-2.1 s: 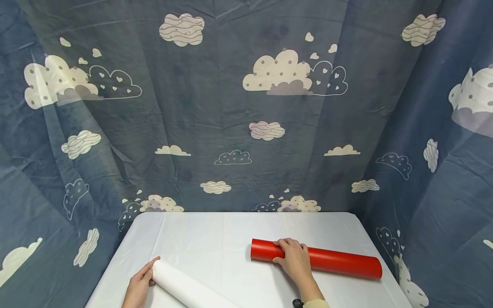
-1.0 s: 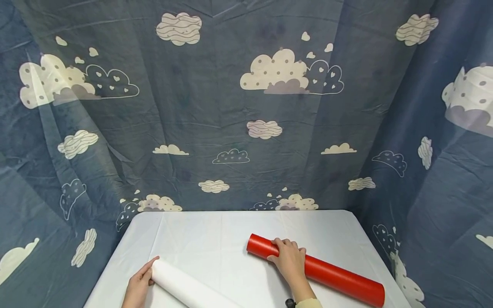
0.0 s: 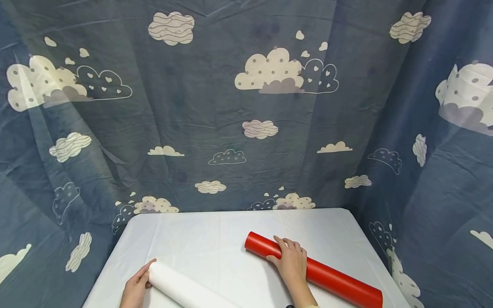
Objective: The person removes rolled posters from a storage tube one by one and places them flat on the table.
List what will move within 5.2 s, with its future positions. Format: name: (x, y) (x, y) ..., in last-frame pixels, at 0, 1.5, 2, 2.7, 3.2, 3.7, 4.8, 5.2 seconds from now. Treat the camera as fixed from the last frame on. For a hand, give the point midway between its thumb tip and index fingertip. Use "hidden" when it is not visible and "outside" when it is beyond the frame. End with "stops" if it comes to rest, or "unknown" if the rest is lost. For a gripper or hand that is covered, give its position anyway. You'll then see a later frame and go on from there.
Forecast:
red storage tube: (313, 270) (310, 273) (309, 273) (309, 273) (304, 267) (299, 261) (270, 242) (264, 239)
right hand: (278, 245) (361, 287) (360, 292) (360, 292) (353, 281) (346, 268) (314, 241) (308, 237)

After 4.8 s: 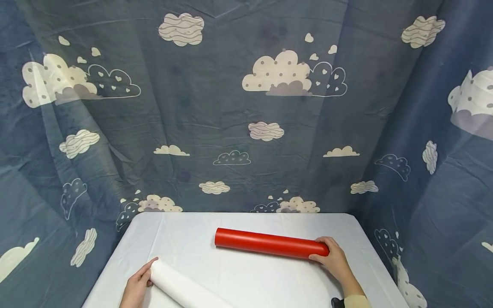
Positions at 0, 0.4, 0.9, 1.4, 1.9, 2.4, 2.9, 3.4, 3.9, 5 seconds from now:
red storage tube: (273, 245) (266, 242) (259, 237) (253, 233) (248, 227) (247, 224) stops
white-backed racing poster: (199, 297) (198, 297) (198, 297) (198, 296) (197, 296) (197, 297) (199, 299) (203, 301) (207, 299) (221, 282)
left hand: (162, 261) (163, 261) (163, 261) (163, 260) (163, 260) (163, 261) (163, 259) (165, 260) (168, 261) (197, 267)
right hand: (317, 246) (312, 242) (304, 236) (297, 230) (291, 224) (290, 223) (288, 218) (260, 266) outside (259, 294)

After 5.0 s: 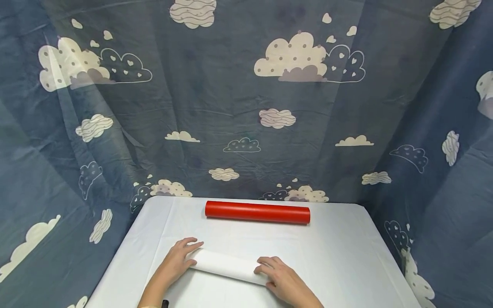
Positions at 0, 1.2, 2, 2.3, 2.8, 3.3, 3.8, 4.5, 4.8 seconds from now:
white-backed racing poster: (230, 266) (236, 268) (252, 264) (254, 264) (256, 261) stops
left hand: (207, 251) (227, 271) (243, 287) (253, 289) (261, 281) (267, 277) (273, 281) stops
right hand: (266, 279) (267, 247) (264, 245) (259, 244) (257, 242) (268, 242) (274, 253) (270, 273) (271, 272)

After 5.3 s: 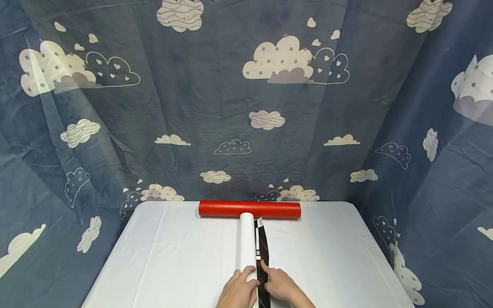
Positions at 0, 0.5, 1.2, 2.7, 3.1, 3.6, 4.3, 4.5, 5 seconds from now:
left hand: (263, 284) (264, 284) (259, 282) (252, 280) (254, 281) (250, 280) (248, 279) stops
right hand: (268, 272) (269, 272) (271, 273) (278, 274) (280, 274) (282, 274) (285, 274) stops

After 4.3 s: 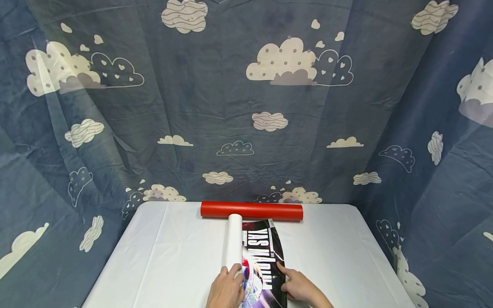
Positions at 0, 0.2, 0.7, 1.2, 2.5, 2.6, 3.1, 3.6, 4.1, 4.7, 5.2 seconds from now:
left hand: (249, 281) (248, 281) (247, 281) (248, 280) (246, 279) (246, 280) (247, 281) (242, 279) (240, 280) stops
right hand: (286, 276) (287, 276) (289, 275) (291, 275) (299, 275) (300, 275) (303, 276) (304, 276) stops

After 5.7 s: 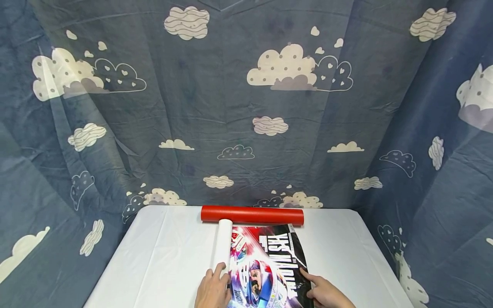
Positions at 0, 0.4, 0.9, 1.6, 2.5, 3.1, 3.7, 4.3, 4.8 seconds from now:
left hand: (236, 285) (236, 284) (233, 284) (232, 285) (227, 284) (229, 284) (227, 284) (221, 282) (217, 282)
right hand: (309, 283) (311, 283) (313, 283) (315, 283) (318, 283) (321, 283) (323, 284) (325, 284) (327, 284)

